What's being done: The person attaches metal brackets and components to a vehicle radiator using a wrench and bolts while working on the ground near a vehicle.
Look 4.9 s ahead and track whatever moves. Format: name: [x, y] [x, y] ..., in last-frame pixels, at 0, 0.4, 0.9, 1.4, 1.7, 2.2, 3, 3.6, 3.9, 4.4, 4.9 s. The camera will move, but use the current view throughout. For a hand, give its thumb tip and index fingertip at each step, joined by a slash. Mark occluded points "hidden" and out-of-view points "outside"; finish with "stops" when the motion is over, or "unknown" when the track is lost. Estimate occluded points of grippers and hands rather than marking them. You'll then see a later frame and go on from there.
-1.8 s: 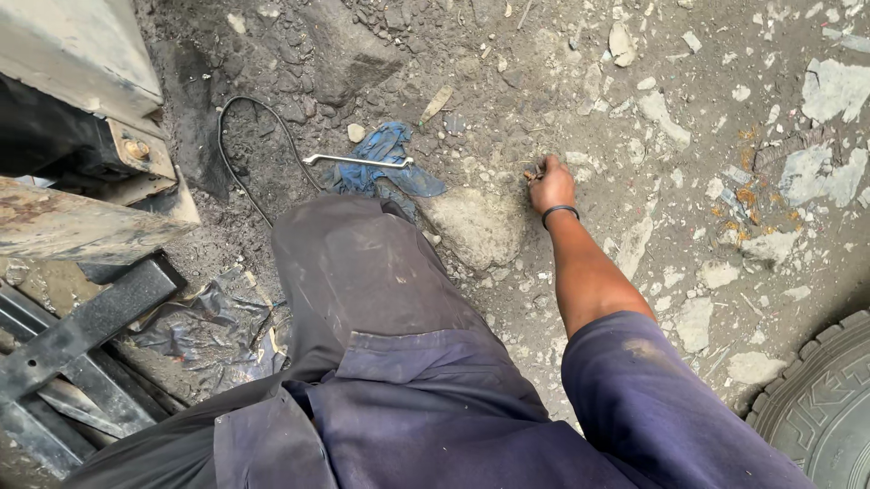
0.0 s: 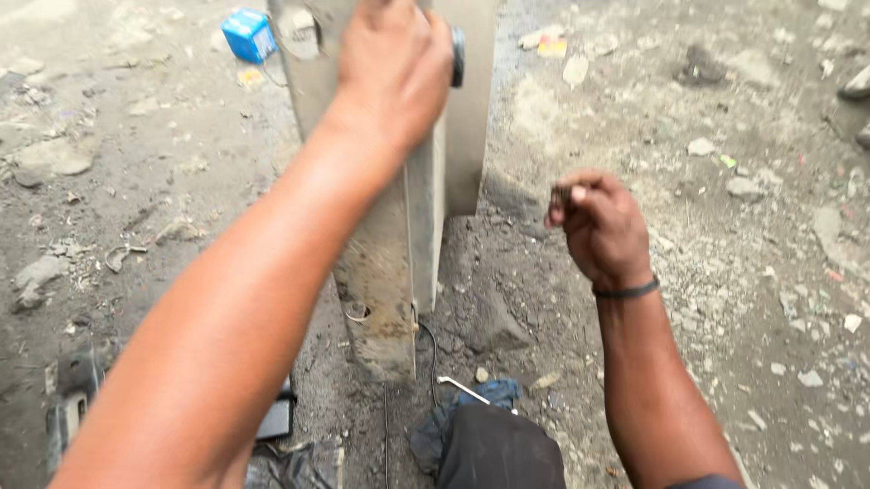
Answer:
dusty metal side bracket with two-hole end plate: [370, 231] outside outside outside outside outside outside outside outside outside outside
vehicle radiator with black frame and fan shroud: [455, 122] outside outside outside outside outside outside outside outside outside outside
left hand: [426, 38]/[416, 27] outside outside unknown
right hand: [578, 194]/[568, 186] outside outside outside outside outside outside/[401, 51] outside outside outside outside

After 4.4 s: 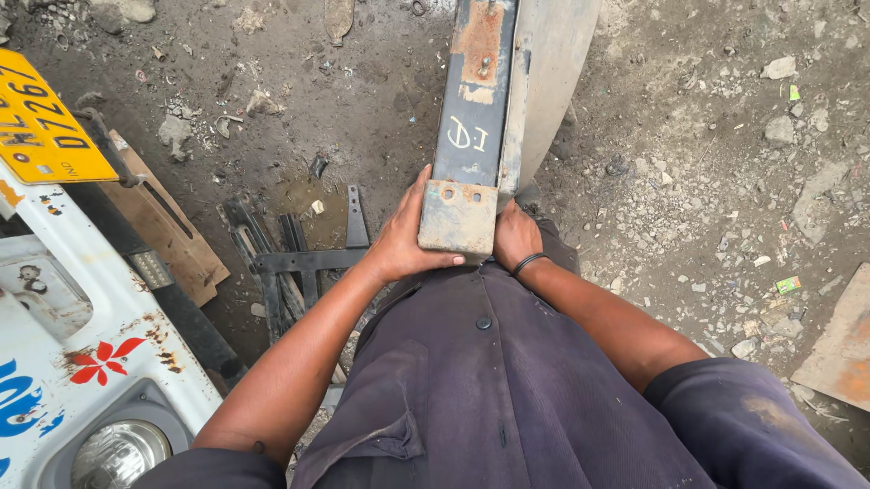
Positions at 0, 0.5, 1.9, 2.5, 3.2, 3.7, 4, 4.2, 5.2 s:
left hand: [461, 264]/[423, 166] [462, 267]/[427, 169] [461, 258]/[425, 160] [459, 262]/[427, 161] [456, 256]/[423, 161] [465, 256]/[422, 160] [465, 252]/[421, 159] stops
right hand: [487, 221]/[505, 208] [487, 225]/[505, 213] [497, 199]/[538, 186] [496, 204]/[539, 179] [500, 174]/[533, 174] [459, 152]/[484, 169] [482, 120]/[485, 151] [518, 91]/[513, 124] [489, 192]/[510, 206]

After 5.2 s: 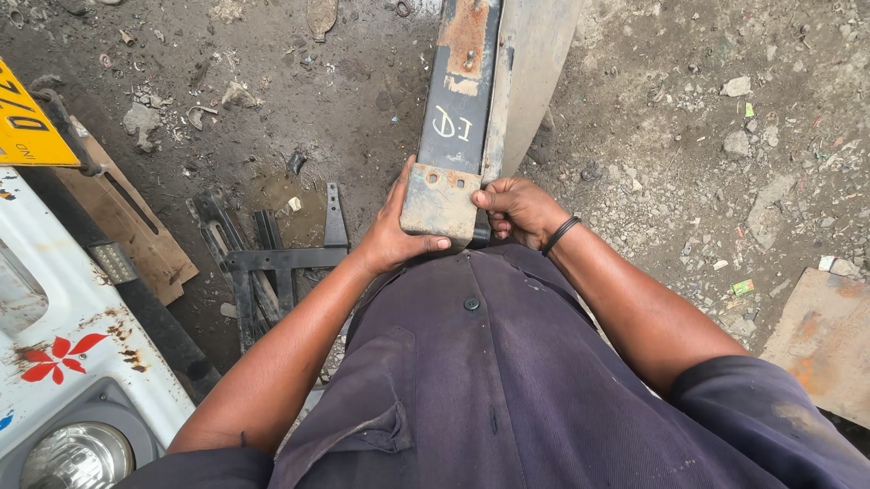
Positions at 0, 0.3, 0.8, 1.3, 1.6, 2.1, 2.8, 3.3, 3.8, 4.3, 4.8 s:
dusty metal side bracket with two-hole end plate: [440, 202] [438, 202] [438, 200] [437, 194] [436, 181] [446, 172] [447, 190] [456, 179] [457, 159] stops
vehicle radiator with black frame and fan shroud: [469, 84] [466, 83] [467, 83] [461, 80] [459, 76] [467, 76] [467, 72] [470, 65] stops
left hand: [449, 246]/[407, 156] [447, 248]/[407, 157] [447, 239]/[411, 158] [460, 236]/[410, 169] [469, 223]/[387, 152] [473, 214]/[396, 140] [478, 181]/[402, 134] [478, 180]/[404, 129] [480, 197]/[390, 135] [479, 196]/[397, 134] [479, 196]/[403, 128]
right hand: [475, 194]/[495, 207] [473, 192]/[494, 205] [471, 193]/[496, 204] [475, 184]/[497, 202] [487, 147]/[501, 176] [481, 100]/[489, 117] [473, 89]/[483, 104] [472, 87]/[482, 102] [479, 83]/[488, 99] stops

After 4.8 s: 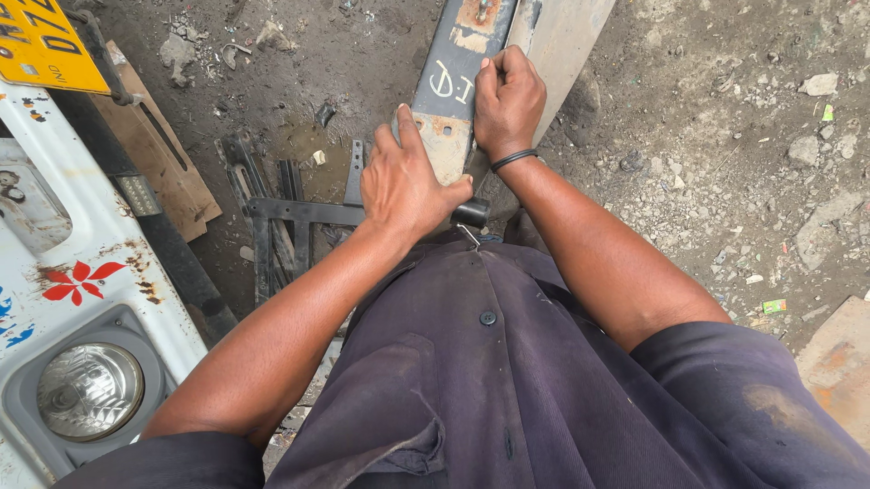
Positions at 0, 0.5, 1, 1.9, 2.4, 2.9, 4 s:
dusty metal side bracket with two-hole end plate: [444, 147] [428, 159] [428, 159] [461, 155] [470, 151] [475, 145] [450, 170]
vehicle radiator with black frame and fan shroud: [476, 49] [474, 38] [473, 27] [485, 31] [492, 26] [495, 26] [467, 38]
left hand: [465, 187]/[392, 105] [411, 119]/[353, 78] [439, 37]/[446, 20] [484, 200]/[468, 114] [478, 189]/[467, 116] [480, 185]/[470, 115] [461, 184]/[421, 138]
right hand: [489, 61]/[496, 80] [494, 60]/[501, 78] [509, 58]/[506, 76] [513, 61]/[512, 71] [509, 58]/[510, 64] [512, 53]/[513, 62] [526, 91]/[518, 82]

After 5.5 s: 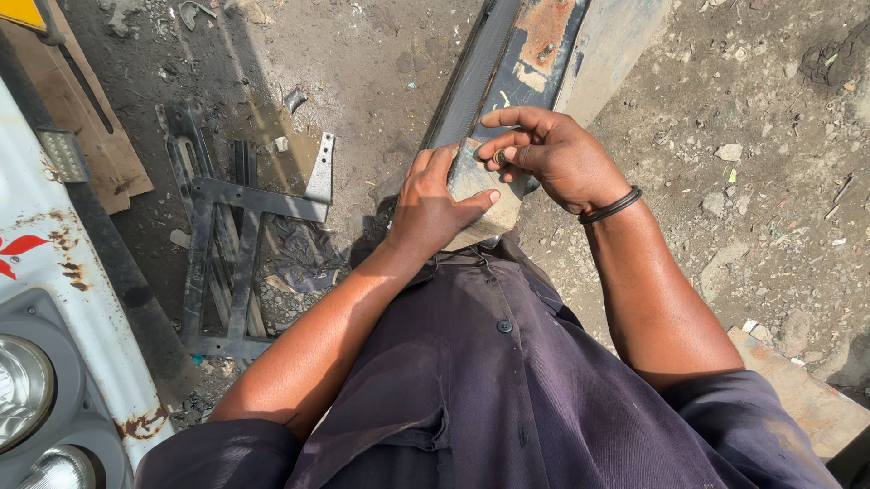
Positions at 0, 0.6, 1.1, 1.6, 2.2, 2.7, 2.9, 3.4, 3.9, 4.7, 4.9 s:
small rusty bolts with washers: [499, 159] [486, 153] [508, 175] [505, 171] [506, 174] [513, 180] [515, 187] [495, 152] hidden hidden hidden
dusty metal side bracket with two-hole end plate: [483, 197] [484, 191] [481, 187] [482, 179] [485, 180] [487, 179] [488, 177] [492, 182] [488, 180] [481, 175] [479, 175]
right hand: [506, 152]/[487, 123] [495, 146]/[489, 135] [524, 154]/[514, 145] [519, 156]/[506, 157] [510, 159]/[503, 164] [530, 172]/[517, 172] [532, 178]/[519, 174] [503, 150]/[498, 143] [495, 147]/[495, 139] [491, 150]/[503, 143] [487, 148]/[510, 147]

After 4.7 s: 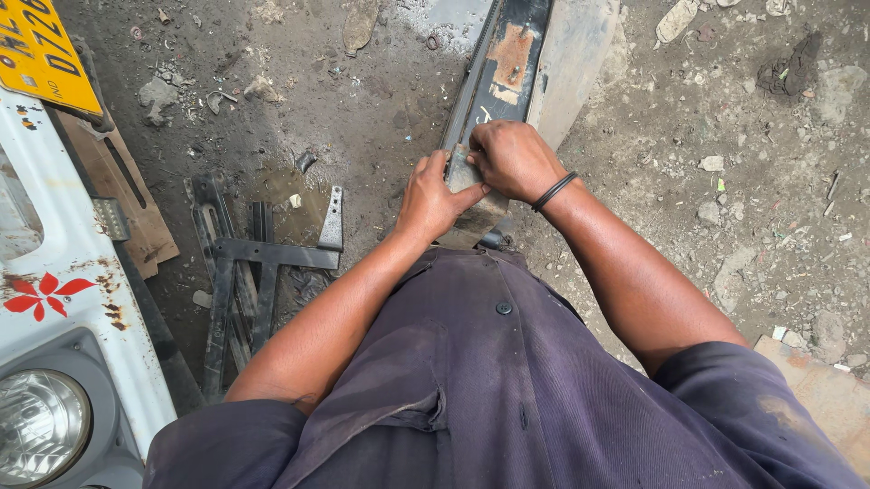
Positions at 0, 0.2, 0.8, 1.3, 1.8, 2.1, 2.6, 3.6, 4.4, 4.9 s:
dusty metal side bracket with two-hole end plate: [469, 181] [467, 181] [468, 181] [467, 179] [465, 178] [469, 179] [470, 184] [480, 189] [485, 190] [489, 188]
left hand: [486, 192]/[451, 162] [487, 193]/[451, 161] [485, 192]/[450, 163] [486, 191]/[448, 158] [485, 191]/[448, 157] [487, 191]/[447, 157] [495, 206]/[441, 153] [506, 216]/[442, 133] stops

